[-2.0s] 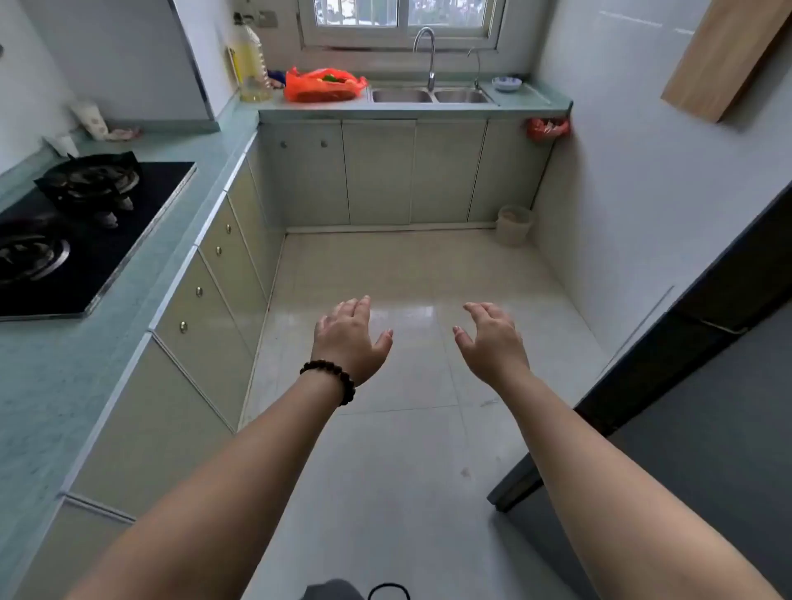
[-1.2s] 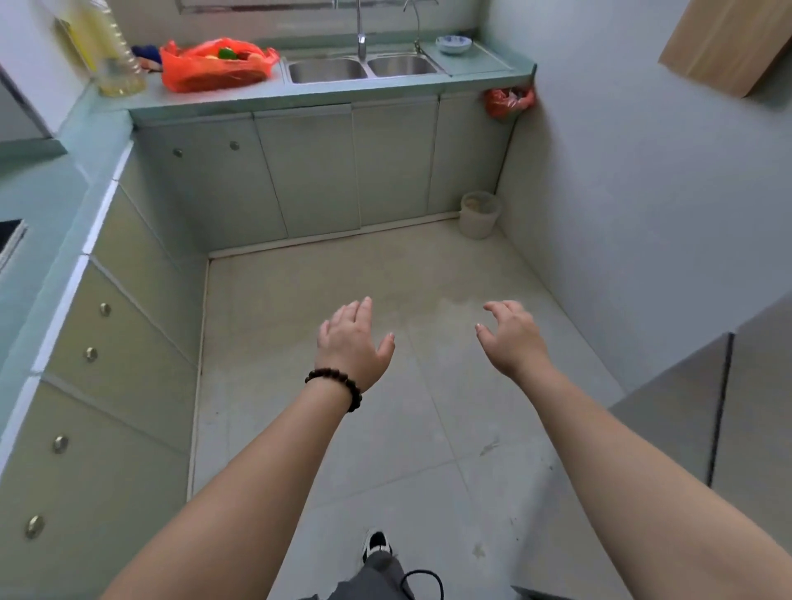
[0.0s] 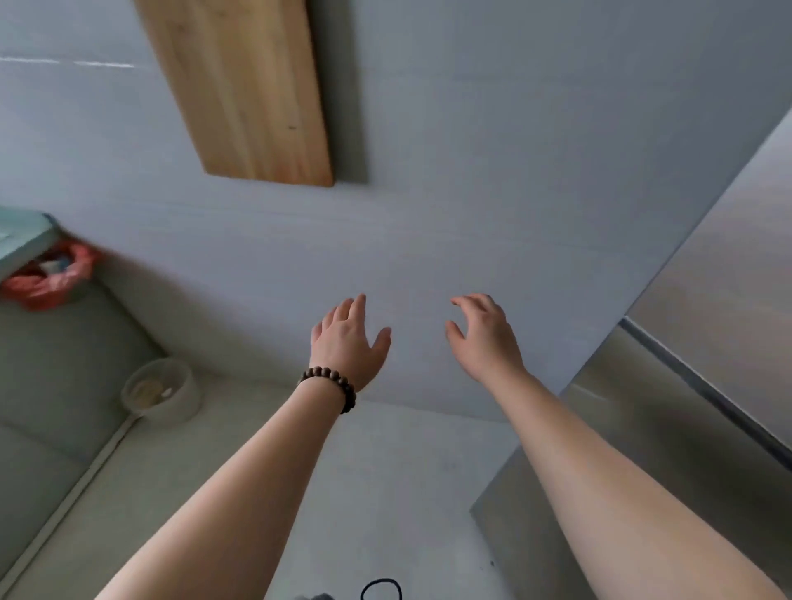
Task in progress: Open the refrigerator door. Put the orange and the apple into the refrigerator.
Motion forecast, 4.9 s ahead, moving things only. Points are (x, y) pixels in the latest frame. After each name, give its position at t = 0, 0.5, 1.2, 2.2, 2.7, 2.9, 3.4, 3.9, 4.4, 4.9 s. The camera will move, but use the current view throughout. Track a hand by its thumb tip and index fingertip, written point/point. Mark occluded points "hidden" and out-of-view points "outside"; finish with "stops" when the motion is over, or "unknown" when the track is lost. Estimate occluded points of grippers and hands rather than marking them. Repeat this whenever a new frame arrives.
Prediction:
beige upper refrigerator door: (730, 278) (730, 278) outside hidden hidden hidden hidden hidden hidden hidden
left hand: (386, 323)/(359, 291) (501, 259)/(499, 222) (541, 243)/(560, 202) (468, 373)/(516, 317) (424, 564)/(516, 495) outside/(548, 571) outside unknown
right hand: (451, 321)/(455, 300) (552, 289)/(570, 274) (636, 281)/(682, 270) (494, 479)/(558, 456) outside outside unknown

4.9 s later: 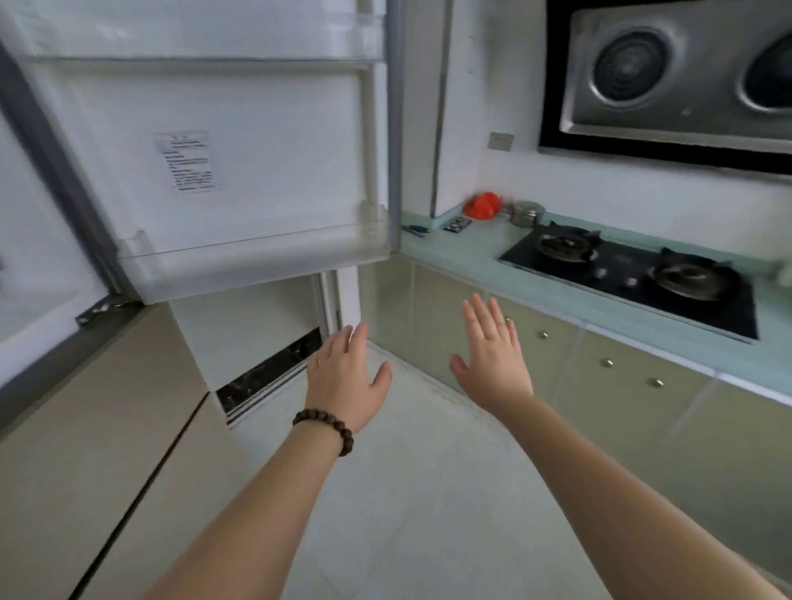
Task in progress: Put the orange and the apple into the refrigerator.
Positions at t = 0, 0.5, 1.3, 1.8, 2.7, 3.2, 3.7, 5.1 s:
left hand: (385, 358)/(361, 322) (649, 503)/(629, 447) outside outside outside outside outside unknown
right hand: (455, 353)/(468, 299) (739, 559)/outside outside outside outside outside outside outside

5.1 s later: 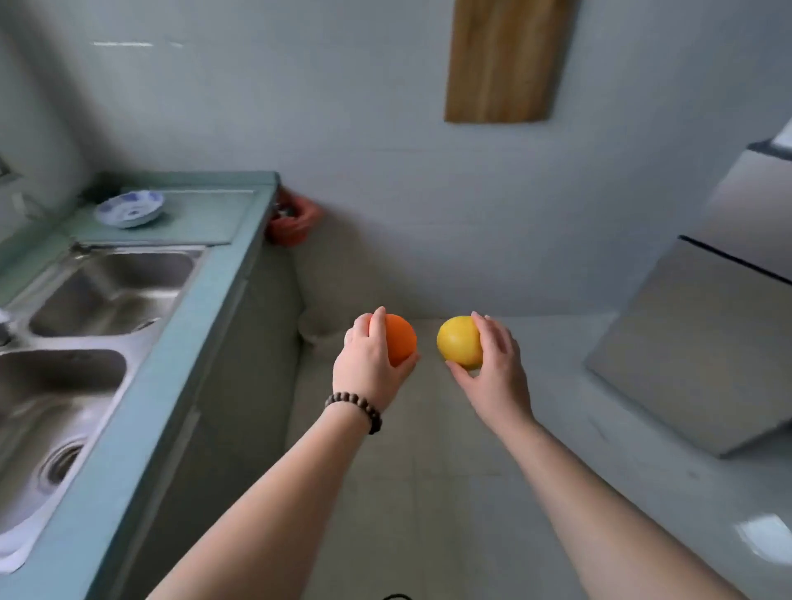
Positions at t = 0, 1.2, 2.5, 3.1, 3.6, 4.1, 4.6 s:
round orange: (394, 339) (731, 211) outside outside outside outside outside
yellow apple: (460, 341) outside outside outside outside outside outside
left hand: (417, 350)/(378, 304) (753, 219)/(737, 185) outside outside outside outside outside
right hand: (448, 360)/(476, 312) (769, 240)/outside outside outside outside outside outside

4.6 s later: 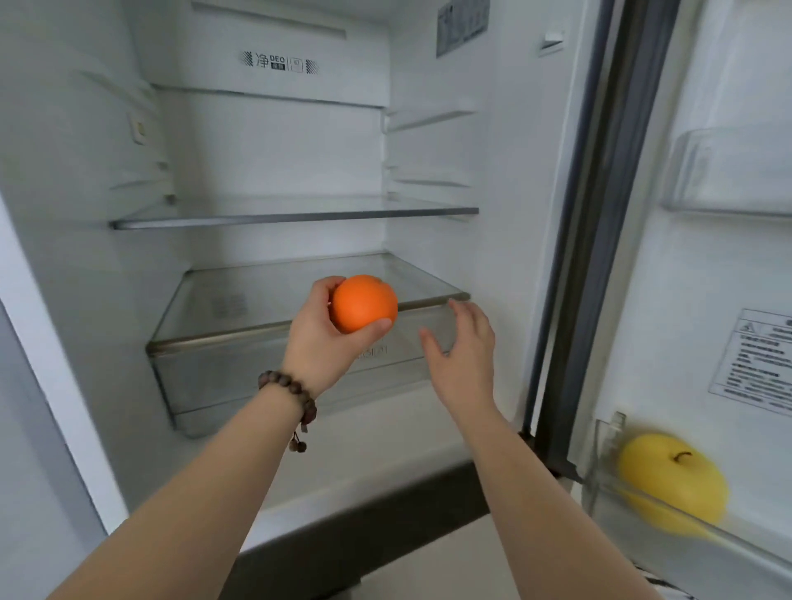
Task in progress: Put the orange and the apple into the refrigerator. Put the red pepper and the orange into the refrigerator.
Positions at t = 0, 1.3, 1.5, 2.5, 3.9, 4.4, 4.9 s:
round orange: (364, 306) (384, 245) (384, 249) (384, 249) hidden hidden hidden
left hand: (389, 320)/(349, 276) (398, 256)/(359, 244) (393, 269)/(360, 252) (382, 481)/(357, 416) unknown
right hand: (425, 328)/(448, 300) (412, 307)/(424, 298) (412, 307)/(424, 299) (461, 466)/(469, 425) unknown

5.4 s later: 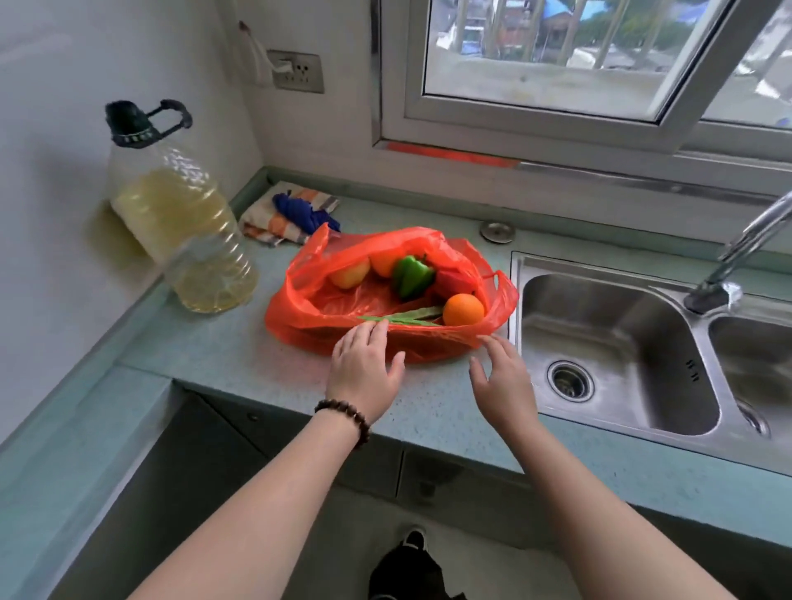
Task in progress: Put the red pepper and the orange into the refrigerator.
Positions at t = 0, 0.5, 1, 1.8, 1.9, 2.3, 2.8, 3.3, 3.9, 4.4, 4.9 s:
red bell pepper: (453, 283) (453, 283) (457, 284) (453, 288) (446, 280) (470, 258) (656, 449) hidden hidden hidden hidden
round orange: (463, 312) (460, 309) (466, 309) (473, 317) (473, 316) (504, 290) (714, 557) hidden hidden hidden hidden
left hand: (400, 350)/(382, 317) (446, 280)/(439, 269) (445, 300)/(460, 255) (456, 303)/(472, 262) (451, 296)/(464, 255) (475, 279)/(486, 229) (650, 489)/(704, 424) unknown
right hand: (472, 357)/(476, 337) (445, 317)/(465, 285) (445, 320)/(476, 288) (451, 322)/(490, 299) (450, 321)/(489, 299) (478, 292)/(529, 273) (660, 517)/outside unknown

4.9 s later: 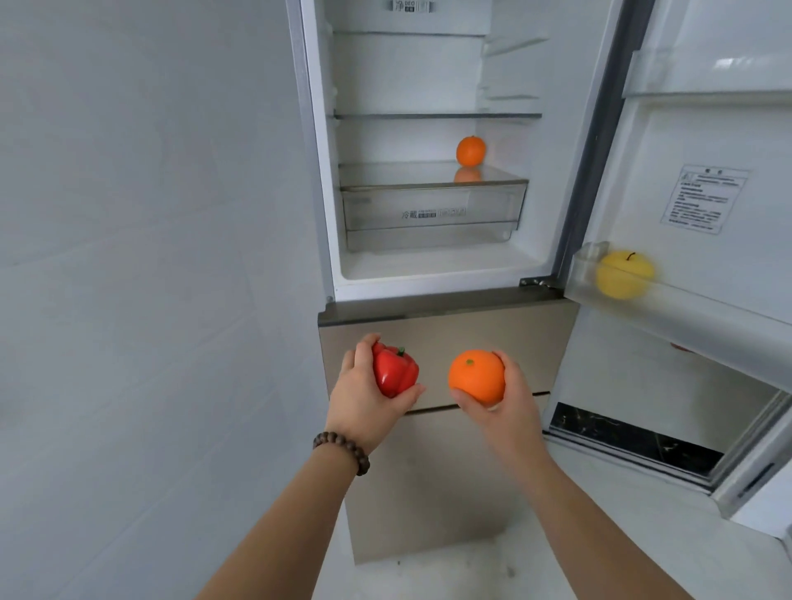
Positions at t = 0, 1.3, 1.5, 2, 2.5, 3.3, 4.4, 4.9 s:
red bell pepper: (394, 370) (404, 155) (403, 154) (426, 88) (461, 61) (475, 89) (467, 91) (467, 91)
round orange: (476, 377) (478, 155) stops
left hand: (426, 385)/(381, 334) (421, 172)/(389, 142) (422, 170)/(389, 142) (436, 87)/(405, 68) (471, 65)/(454, 51) (489, 86)/(468, 94) (445, 132)/(434, 110) (470, 250)/(469, 227)
right hand: (450, 391)/(491, 348) (465, 152)/(486, 149) (471, 157)/(488, 152) (470, 176)/(475, 182) (470, 177)/(474, 183) (470, 178)/(473, 176) (469, 179)/(475, 188) (502, 279)/(519, 271)

